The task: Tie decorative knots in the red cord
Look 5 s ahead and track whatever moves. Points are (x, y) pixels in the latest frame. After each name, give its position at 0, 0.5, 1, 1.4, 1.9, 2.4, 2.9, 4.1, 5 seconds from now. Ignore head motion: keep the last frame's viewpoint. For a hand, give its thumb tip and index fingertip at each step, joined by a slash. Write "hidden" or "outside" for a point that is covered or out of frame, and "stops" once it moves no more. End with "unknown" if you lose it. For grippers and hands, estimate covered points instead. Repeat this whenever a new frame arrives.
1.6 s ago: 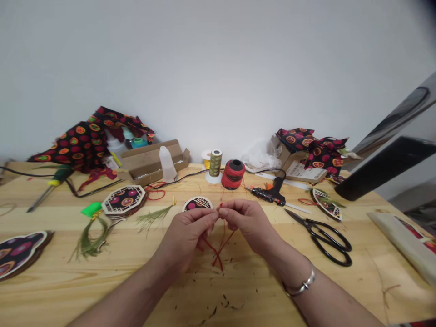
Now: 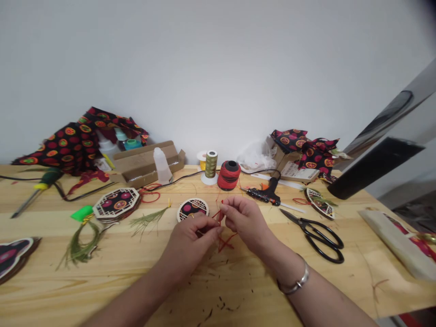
red cord: (220, 221) (221, 221) (220, 236) (220, 237) (219, 237) (218, 231) (215, 224) (209, 239) (210, 239)
left hand: (221, 227)/(225, 233) (223, 230)/(226, 238) (216, 218)/(217, 206) (217, 216)/(221, 215) (217, 220)/(220, 220) (215, 215)/(217, 218) (211, 210)/(212, 212) (216, 215)/(221, 217) (218, 216)/(222, 221)
right hand: (220, 206)/(224, 213) (221, 205)/(227, 213) (215, 212)/(220, 219) (216, 214)/(218, 219) (216, 214)/(220, 217) (217, 208)/(216, 218) (217, 214)/(219, 225) (209, 213)/(213, 213) (215, 210)/(218, 217)

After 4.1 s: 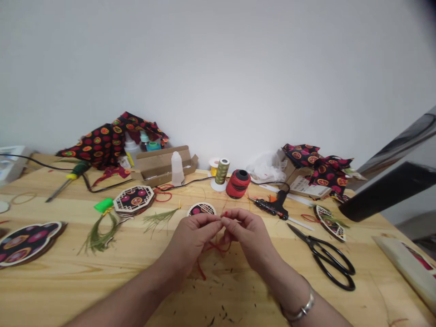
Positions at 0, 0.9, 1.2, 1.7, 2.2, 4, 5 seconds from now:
red cord: (218, 243) (219, 244) (218, 244) (218, 244) (218, 235) (229, 233) (229, 240)
left hand: (227, 221)/(230, 224) (228, 222)/(231, 228) (227, 219)/(229, 221) (227, 223)/(226, 231) (226, 220)/(226, 226) (187, 199)/(193, 195) (227, 223)/(230, 225)
right hand: (221, 219)/(223, 219) (226, 216)/(227, 223) (224, 216)/(223, 225) (224, 220)/(225, 223) (232, 215)/(231, 221) (235, 208)/(239, 217) (226, 218)/(227, 224)

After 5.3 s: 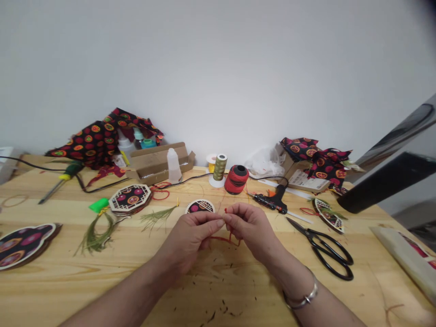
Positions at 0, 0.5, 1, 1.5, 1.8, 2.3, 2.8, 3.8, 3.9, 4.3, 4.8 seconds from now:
red cord: (227, 236) (225, 231) (223, 223) (218, 213) (221, 219) (224, 222) (221, 238) stops
left hand: (225, 221)/(227, 222) (222, 217)/(223, 220) (216, 209)/(218, 213) (216, 210)/(219, 215) (216, 211)/(214, 215) (219, 212)/(218, 215) (224, 218)/(225, 221) (227, 220)/(229, 222) (226, 220)/(229, 223) (223, 216)/(224, 220) (223, 217)/(223, 225)
right hand: (223, 215)/(225, 220) (226, 209)/(225, 220) (226, 213)/(227, 224) (218, 241)/(215, 243) (207, 264)/(206, 266) (229, 210)/(226, 209) (223, 212)/(227, 217) (225, 210)/(228, 221) (225, 211)/(228, 221) (223, 212)/(223, 218) (221, 217)/(226, 220)

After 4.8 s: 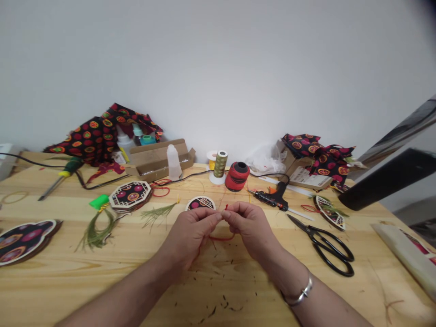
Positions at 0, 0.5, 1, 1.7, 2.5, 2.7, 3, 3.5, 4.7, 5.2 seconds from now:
red cord: (221, 237) (223, 228) (229, 219) (224, 228) (226, 236) (226, 236) (226, 236) (226, 232) (223, 222) (229, 242)
left hand: (224, 214)/(224, 222) (223, 213)/(226, 216) (229, 221)/(228, 233) (217, 214)/(217, 218) (225, 216)/(228, 218) (225, 216)/(228, 218) (224, 216)/(227, 218) (221, 211)/(222, 216) (218, 207)/(218, 211) (224, 213)/(225, 217)
right hand: (222, 213)/(227, 217) (226, 210)/(228, 217) (233, 202)/(234, 211) (231, 203)/(236, 212) (224, 209)/(228, 216) (223, 210)/(228, 217) (223, 211)/(228, 217) (226, 207)/(222, 212) (228, 208)/(224, 211) (224, 210)/(225, 211)

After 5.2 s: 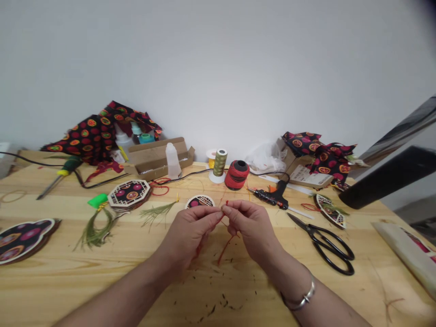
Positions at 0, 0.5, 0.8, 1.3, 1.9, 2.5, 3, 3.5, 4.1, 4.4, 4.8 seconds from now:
red cord: (228, 241) (230, 235) (229, 235) (229, 236) (230, 234) (223, 220) (229, 218) (223, 225) (228, 235) stops
left hand: (223, 212)/(224, 215) (224, 212)/(227, 214) (225, 214)/(228, 215) (222, 211)/(224, 214) (224, 212)/(225, 218) (222, 211)/(224, 214) (229, 228)/(232, 236) (216, 209)/(217, 218) (226, 218)/(228, 209) (224, 213)/(226, 213) (224, 214)/(226, 216)
right hand: (223, 208)/(224, 210) (225, 207)/(227, 213) (225, 207)/(226, 214) (222, 211)/(223, 213) (224, 211)/(224, 216) (231, 205)/(230, 213) (230, 201)/(232, 210) (228, 202)/(233, 212) (224, 209)/(226, 216) stops

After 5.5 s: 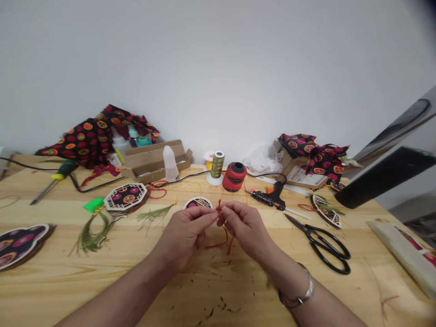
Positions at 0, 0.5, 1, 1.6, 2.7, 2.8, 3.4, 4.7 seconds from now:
red cord: (225, 232) (220, 223) (216, 212) (222, 222) (226, 236) (226, 236) (226, 227) (224, 238)
left hand: (220, 213)/(220, 219) (212, 205)/(215, 211) (212, 207)/(212, 213) (216, 208)/(216, 212) (221, 214)/(223, 221) (222, 214)/(223, 221) (223, 217)/(225, 225) (226, 221)/(226, 210)
right hand: (222, 208)/(218, 217) (223, 213)/(222, 221) (213, 243)/(210, 247) (228, 208)/(223, 211) (222, 212)/(224, 218) (222, 212)/(224, 219) (228, 208)/(227, 215) (221, 212)/(224, 219)

